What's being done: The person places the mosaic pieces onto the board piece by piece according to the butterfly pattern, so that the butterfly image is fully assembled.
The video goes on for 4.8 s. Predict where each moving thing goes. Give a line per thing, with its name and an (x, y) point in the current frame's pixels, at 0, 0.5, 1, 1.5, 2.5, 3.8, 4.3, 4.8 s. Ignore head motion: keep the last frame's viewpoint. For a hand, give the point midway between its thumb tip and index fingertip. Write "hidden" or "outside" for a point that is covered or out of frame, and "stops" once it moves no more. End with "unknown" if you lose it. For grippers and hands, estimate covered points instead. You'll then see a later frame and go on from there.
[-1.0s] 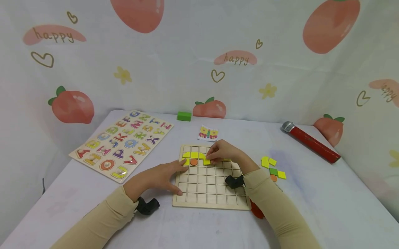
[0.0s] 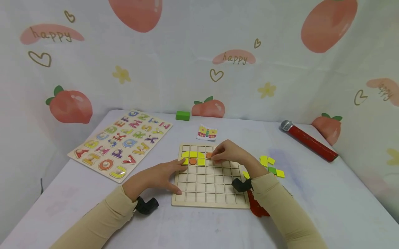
green square tile: (272, 170) (272, 170) (272, 170) (273, 170) (251, 166) (209, 162) stops
right hand: (210, 159) (239, 159) (267, 169) (273, 172) (250, 163) (209, 161) (219, 158) (249, 150)

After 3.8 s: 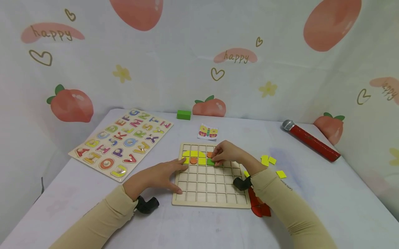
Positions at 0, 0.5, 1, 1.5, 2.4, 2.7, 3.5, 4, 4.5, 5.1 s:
yellow square tile: (272, 160) (272, 160) (272, 160) (273, 161) (257, 155) (244, 155) (219, 162) stops
right hand: (210, 161) (219, 158) (250, 149) (270, 159) (257, 153) (244, 153) (219, 161) (219, 163) (226, 160) (250, 172)

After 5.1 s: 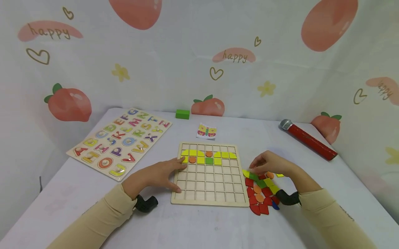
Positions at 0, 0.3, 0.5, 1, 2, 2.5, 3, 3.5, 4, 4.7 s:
orange round tile: (270, 175) (270, 175) (269, 175) (271, 175) (231, 160) (226, 162) stops
right hand: (249, 171) (263, 173) (267, 176) (268, 177) (231, 157) (227, 160) (234, 158) (255, 153) (264, 159) (261, 159)

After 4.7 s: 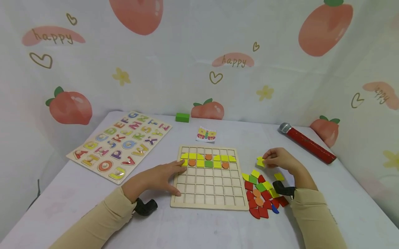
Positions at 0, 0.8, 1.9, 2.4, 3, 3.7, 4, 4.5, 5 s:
yellow square tile: (261, 163) (236, 165) stops
yellow quarter-circle tile: (246, 177) (246, 177) (246, 177) (245, 176) (207, 167) (183, 171) stops
right hand: (261, 162) (235, 162) (237, 166) (242, 177) (206, 165) (182, 169) (181, 170) (191, 165) (230, 162)

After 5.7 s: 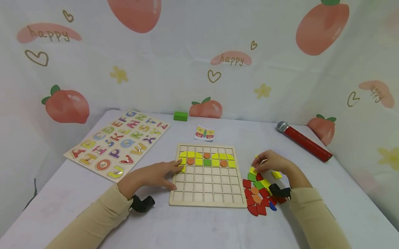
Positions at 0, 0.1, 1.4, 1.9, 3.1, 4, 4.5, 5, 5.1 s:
yellow square tile: (254, 171) (253, 171) (207, 166) (191, 169) stops
right hand: (251, 169) (252, 170) (205, 164) (190, 166) (219, 167) (264, 184) (266, 185) (265, 184) (264, 182)

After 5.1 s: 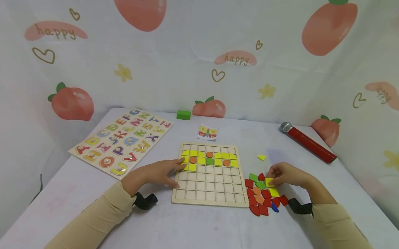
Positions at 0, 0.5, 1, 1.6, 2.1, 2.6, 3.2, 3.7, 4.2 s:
yellow square tile: (270, 183) (244, 169) (213, 166) (201, 168) stops
green square tile: (254, 177) (254, 177) (254, 177) (254, 177) (254, 177) (254, 177) (253, 177) (246, 170) (222, 168)
right hand: (266, 183) (242, 168) (212, 164) (201, 167) (209, 166) (240, 170) (253, 180) (246, 169) (222, 167)

